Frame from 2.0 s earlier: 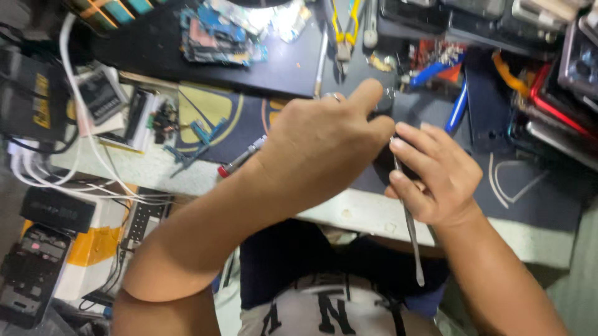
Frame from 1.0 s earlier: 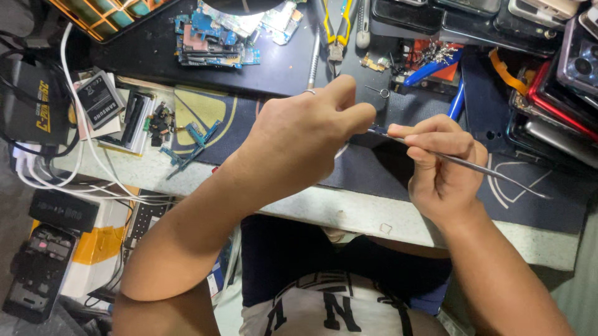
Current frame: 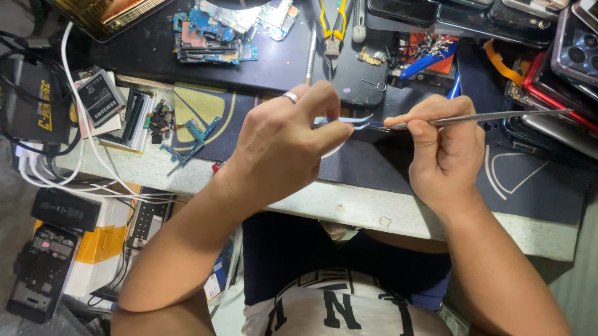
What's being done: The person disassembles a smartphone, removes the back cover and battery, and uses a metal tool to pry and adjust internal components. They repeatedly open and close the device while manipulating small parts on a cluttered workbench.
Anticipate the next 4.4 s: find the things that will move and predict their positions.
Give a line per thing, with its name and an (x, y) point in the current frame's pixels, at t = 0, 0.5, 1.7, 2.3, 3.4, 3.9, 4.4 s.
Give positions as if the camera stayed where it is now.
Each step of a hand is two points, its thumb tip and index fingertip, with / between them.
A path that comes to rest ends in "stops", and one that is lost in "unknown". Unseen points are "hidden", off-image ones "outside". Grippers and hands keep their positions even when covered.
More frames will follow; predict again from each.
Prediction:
light blue curved tweezers: (332, 121) (331, 127) (337, 126) hidden (342, 129) (326, 139) (322, 150)
left hand: (331, 133)/(346, 132) (329, 134)/(345, 132) (337, 132)/(360, 127) (355, 138)/(344, 144) (349, 134)/(361, 132) (336, 145)/(363, 131) (355, 144)/(341, 150)

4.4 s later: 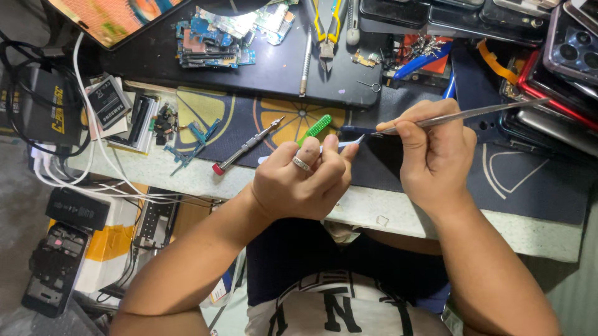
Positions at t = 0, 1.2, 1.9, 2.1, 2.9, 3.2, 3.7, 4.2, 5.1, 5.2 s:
metal pry tool: (461, 115) (456, 122) (414, 140) (388, 162) (333, 204) (326, 213) (335, 213) (356, 137) (335, 198) (335, 198)
dark blue smartphone: (385, 132) (378, 135) (405, 157) (398, 152) (377, 144) (378, 147) (374, 147) (375, 150) (373, 143) (374, 143)
light blue curved tweezers: (316, 151) hidden (260, 152) stops
left hand: (347, 145)/(333, 151) (282, 139)/(289, 127) (386, 150)/(398, 140) (374, 159)/(378, 142) (341, 190)/(354, 177) (350, 188)/(345, 186) (360, 184)/(337, 193) (360, 144)/(356, 136) (363, 183)/(356, 180) (364, 182)/(355, 179)
right hand: (402, 115)/(410, 122) (405, 122)/(416, 127) (392, 143)/(385, 137) (387, 146)/(376, 133) (391, 150)/(392, 149) (387, 150)/(389, 151) (384, 148)/(382, 146) (382, 149)/(380, 149) (383, 139)/(381, 142) (384, 138)/(381, 139)

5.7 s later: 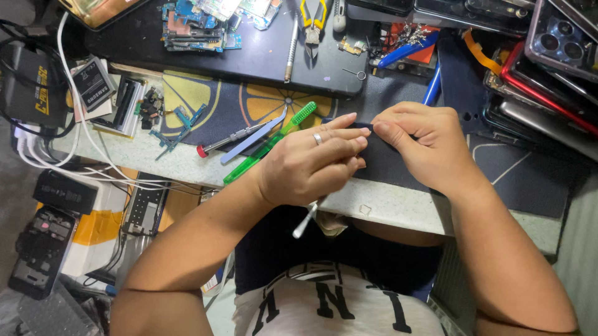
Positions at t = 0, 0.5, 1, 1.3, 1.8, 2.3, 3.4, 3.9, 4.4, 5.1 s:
metal pry tool: (330, 183) (358, 204) (341, 169) (332, 149) (338, 160) (364, 192) (386, 199) (364, 190) (342, 181) (351, 174)
dark blue smartphone: (369, 128) (371, 132) (371, 132) (384, 123) (384, 127) (376, 130) (375, 129) (383, 131) (393, 133) (398, 135)
left hand: (360, 167)/(342, 168) (370, 182)/(362, 181) (363, 124)/(365, 113) (374, 131)/(365, 134) (377, 145)/(375, 141) (386, 168)/(364, 169) (396, 177)/(386, 174) (397, 159)/(418, 147) (374, 164)/(378, 151) (380, 158)/(379, 146)
right hand: (380, 126)/(377, 127) (380, 128)/(374, 131) (386, 147)/(381, 126) (385, 140)/(383, 122) (383, 141)/(380, 125) (390, 142)/(383, 127) (382, 147)/(385, 132) (394, 142)/(387, 129) (389, 147)/(391, 130) (383, 148)/(393, 134)

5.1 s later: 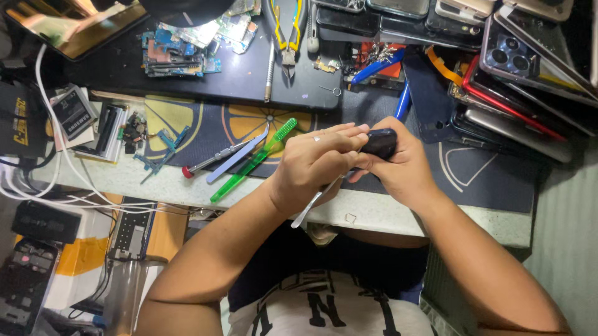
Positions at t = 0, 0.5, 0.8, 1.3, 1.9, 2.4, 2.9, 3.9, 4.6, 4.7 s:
metal pry tool: (329, 185) (336, 185) (342, 133) (330, 177) (388, 197) (346, 146) (324, 132) (309, 111) (321, 146) (319, 175)
dark blue smartphone: (370, 143) (377, 146) (380, 152) (395, 121) (406, 110) (401, 122) (383, 130) (382, 140) (379, 116) (379, 126)
left hand: (355, 167)/(353, 156) (370, 155)/(363, 155) (378, 140)/(359, 138) (375, 129)/(369, 133) (401, 140)/(383, 154) (393, 119)/(373, 124) (372, 113)/(353, 125) (364, 112)/(343, 113) (362, 123)/(341, 126) (370, 132)/(354, 135)
right hand: (358, 156)/(365, 142) (360, 156)/(376, 151) (356, 161)/(378, 149) (388, 134)/(414, 106) (445, 77)/(434, 96) (435, 84)/(424, 100) (410, 88)/(413, 114) (430, 88)/(418, 108) (417, 92)/(416, 94) (410, 96)/(411, 102)

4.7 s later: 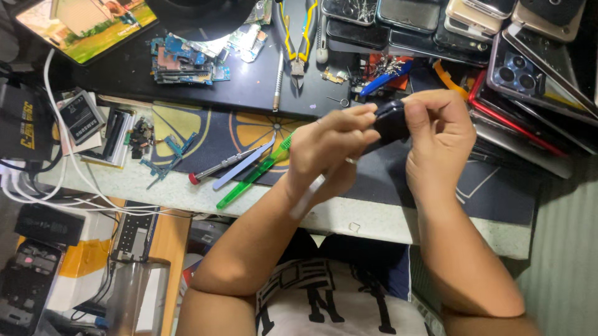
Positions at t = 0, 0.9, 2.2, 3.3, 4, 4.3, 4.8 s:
metal pry tool: (325, 174) (380, 167) (354, 232) (330, 171) (337, 217) (300, 166) (316, 211)
dark blue smartphone: (383, 129) hidden (376, 165) (376, 164) (379, 173) stops
left hand: (375, 134)/(361, 136) (414, 166)/(400, 160) (360, 183)/(345, 198) (354, 161)/(339, 156) (366, 191)/(347, 193) (338, 167)/(331, 168) (353, 187)/(337, 184)
right hand: (413, 102)/(412, 107) (420, 154)/(419, 170) (422, 156)/(415, 175) (419, 159)/(413, 171) (377, 174)/(380, 155) (376, 173)/(381, 166) (381, 171)/(383, 161)

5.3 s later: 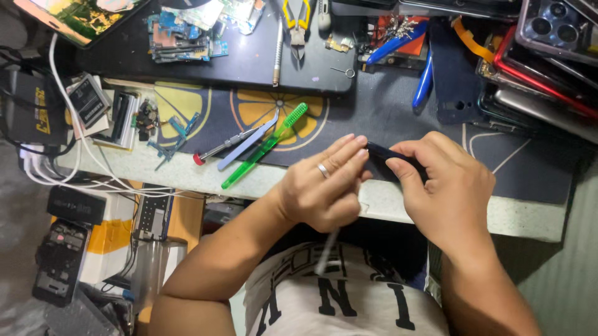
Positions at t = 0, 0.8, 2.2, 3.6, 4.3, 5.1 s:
metal pry tool: (340, 215) (330, 127) (346, 214) (390, 172) (351, 188) (394, 218)
dark blue smartphone: (392, 157) (384, 151) (409, 125) (441, 111) (418, 118) (427, 118)
left hand: (366, 169)/(337, 188) (366, 142)/(339, 133) (390, 160)/(364, 168) (439, 140)/(414, 130) (378, 152)/(392, 143) (427, 162)/(403, 170)
right hand: (389, 156)/(398, 147) (390, 150)/(395, 147) (461, 137)/(423, 121) (465, 93)/(447, 108) stops

